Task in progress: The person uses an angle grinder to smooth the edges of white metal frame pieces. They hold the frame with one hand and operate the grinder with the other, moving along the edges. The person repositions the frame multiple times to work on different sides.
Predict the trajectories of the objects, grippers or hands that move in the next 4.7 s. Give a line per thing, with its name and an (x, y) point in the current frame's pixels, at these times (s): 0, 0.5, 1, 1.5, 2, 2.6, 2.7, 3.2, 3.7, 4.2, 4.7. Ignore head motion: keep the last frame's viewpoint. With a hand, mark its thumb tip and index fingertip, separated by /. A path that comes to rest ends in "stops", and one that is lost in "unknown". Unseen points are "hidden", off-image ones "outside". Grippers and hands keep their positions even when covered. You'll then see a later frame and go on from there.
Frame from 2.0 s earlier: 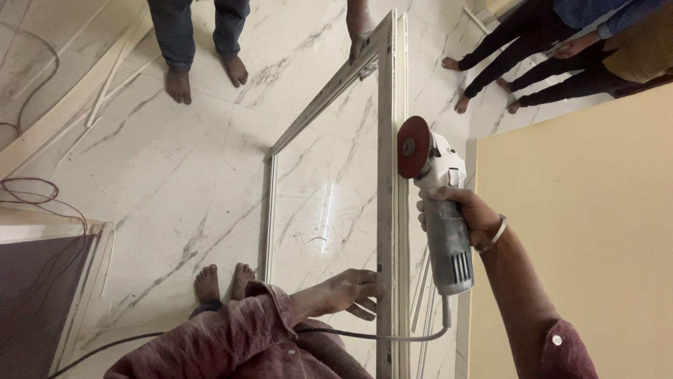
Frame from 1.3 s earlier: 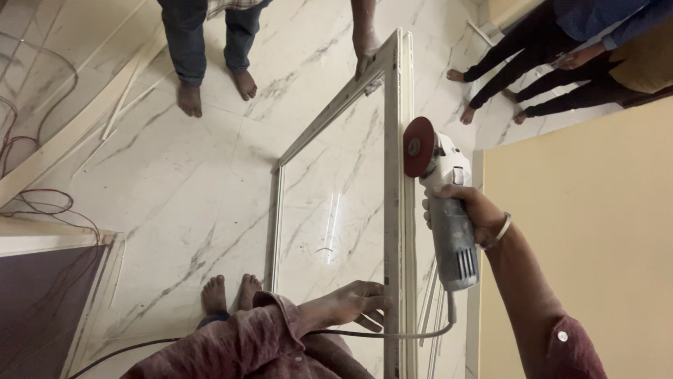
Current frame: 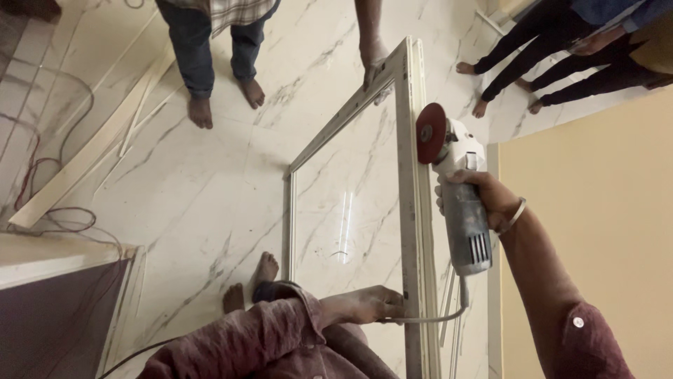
angle grinder with red disc: (460, 184) (459, 175) (456, 182) (454, 181) (454, 179) (455, 168) (456, 166) (456, 159) (456, 154) (457, 150) (461, 139)
left hand: (405, 315)/(402, 322) (403, 311)/(403, 319) (409, 313)/(405, 324) (406, 319)/(405, 324) (403, 327)/(402, 339) (400, 337)/(401, 348) (399, 339)/(401, 349) (398, 344)/(397, 352) (400, 345)/(402, 353) (399, 343)/(401, 353) (418, 335)/(413, 341)
right hand: (451, 178)/(441, 181) (450, 169)/(440, 174) (447, 174)/(437, 177) (444, 173)/(436, 178) (445, 171)/(436, 174) (447, 161)/(438, 165) (447, 158)/(438, 163) (447, 151)/(438, 157) (447, 146)/(439, 152) (448, 141)/(439, 149) (453, 132)/(444, 138)

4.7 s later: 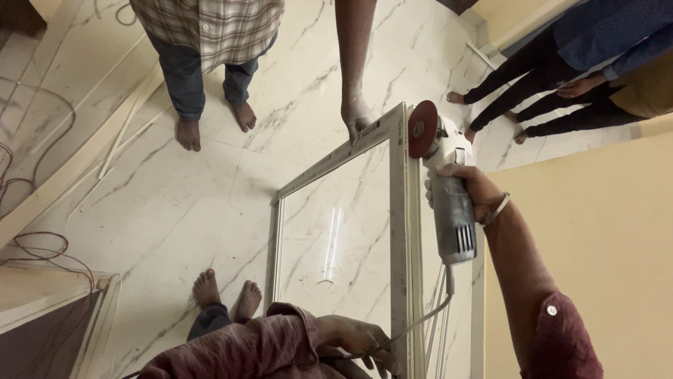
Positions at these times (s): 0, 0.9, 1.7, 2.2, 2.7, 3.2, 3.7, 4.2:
angle grinder with red disc: (448, 178) (447, 171) (441, 187) (438, 203) (438, 225) (438, 239) (438, 250) (441, 265)
left hand: (397, 371)/(393, 375) (401, 362)/(400, 374) (387, 353)/(389, 363) (386, 340)/(389, 350) (384, 333)/(383, 343) (382, 323)/(383, 333) (383, 316)/(382, 328) (385, 309)/(384, 323)
right hand: (440, 171)/(431, 174) (438, 162)/(429, 167) (434, 179)/(423, 183) (432, 195)/(422, 199) (433, 218)/(423, 217) (432, 231)/(422, 230) (432, 242)/(422, 242) (437, 259)/(426, 258)

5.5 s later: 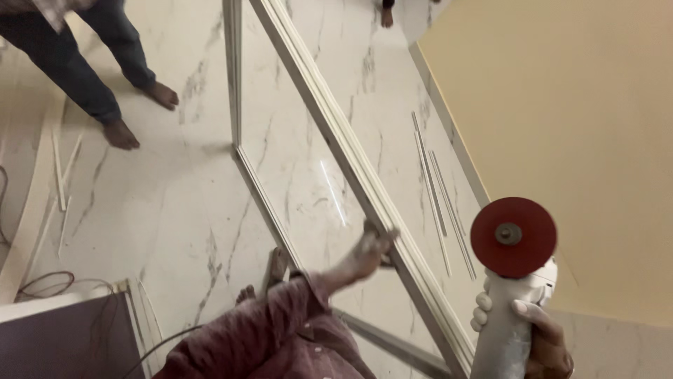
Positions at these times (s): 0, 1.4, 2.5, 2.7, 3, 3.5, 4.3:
angle grinder with red disc: (512, 295) (443, 280) (402, 272) (400, 269) (391, 267) (389, 260) (386, 261)
white metal window frame: (355, 174) (285, 95) (310, 146) (305, 146) (304, 147) (304, 146) (300, 142)
left hand: (395, 228)/(390, 226) (306, 145)/(314, 170) (318, 219)/(308, 191) (312, 219)/(306, 190) stops
right hand: (516, 304)/(487, 282) (452, 286)/(422, 265) (394, 288)/(385, 282) (394, 284)/(383, 269) (382, 280)/(374, 274) (380, 272)/(373, 272) (376, 273)/(371, 264)

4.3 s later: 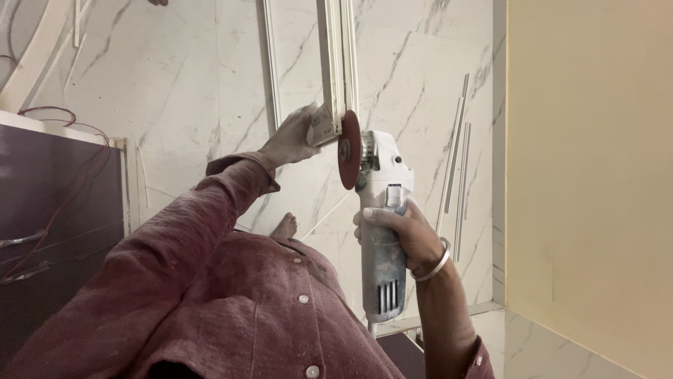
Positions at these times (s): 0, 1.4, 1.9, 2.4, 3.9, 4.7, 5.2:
angle grinder with red disc: (381, 207) (377, 208) (375, 208) (375, 209) (351, 219) (353, 213) (397, 205)
white metal window frame: (336, 59) (336, 58) (333, 56) (330, 52) (310, 50) (310, 50) (358, 19)
left hand: (320, 149)/(323, 119) (320, 148)/(326, 119) (319, 149)/(325, 121) (317, 149)/(324, 122) (303, 156)/(314, 121) (301, 155)/(317, 116) (334, 150)/(354, 112)
right hand: (367, 214)/(364, 207) (362, 217)/(360, 209) (360, 217)/(358, 207) (359, 219)/(357, 206) (337, 224)/(338, 216) (337, 223)/(340, 215) (386, 205)/(381, 202)

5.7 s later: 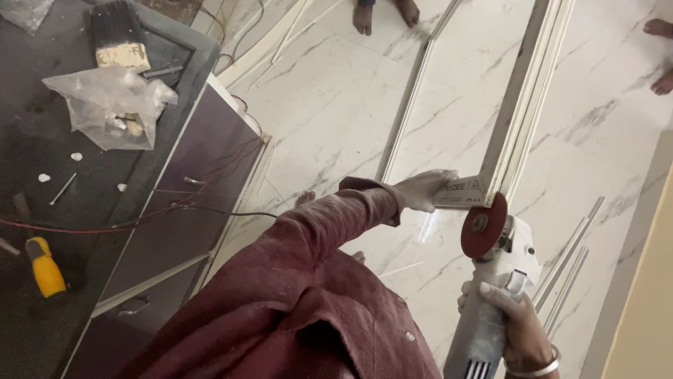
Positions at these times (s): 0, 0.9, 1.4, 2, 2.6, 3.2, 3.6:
angle grinder with red disc: (494, 286) (473, 300) (425, 305) (444, 268) (448, 255) (450, 247) (460, 256)
white metal window frame: (525, 100) (486, 122) (430, 110) (429, 104) (478, 41) (467, 43) (470, 40)
left hand: (439, 206)/(454, 190) (416, 209)/(438, 187) (391, 203)/(410, 179) (389, 205)/(403, 183) (404, 212)/(418, 187) (396, 209)/(407, 186) (396, 206)/(412, 178)
right hand: (483, 288)/(473, 281) (457, 304)/(453, 284) (410, 312)/(406, 295) (432, 271)/(424, 259) unknown

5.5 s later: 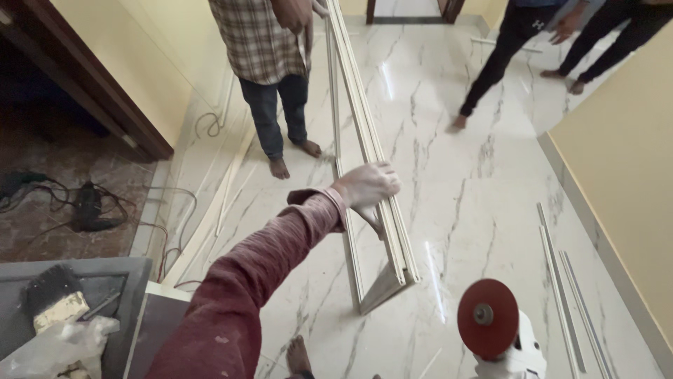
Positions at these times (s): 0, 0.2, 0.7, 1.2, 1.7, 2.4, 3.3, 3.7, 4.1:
angle grinder with red disc: (505, 345) (502, 356) outside outside outside outside (453, 371) (472, 370) (492, 370)
white metal window frame: (367, 137) (363, 137) (386, 180) (409, 205) (410, 214) (360, 223) (364, 219) (384, 220) (399, 220)
left hand: (380, 238)/(381, 189) (375, 234)/(377, 191) (377, 224)/(372, 176) (429, 334)/(421, 301) (440, 341)/(447, 316) (386, 344)/(388, 327) (389, 342)/(394, 321) (400, 337)/(411, 314) (413, 337)/(423, 309)
right hand: (482, 355)/(460, 346) (490, 365)/(465, 354) outside/(485, 378) outside outside outside outside/(432, 375) outside/(448, 373) outside/(467, 371)

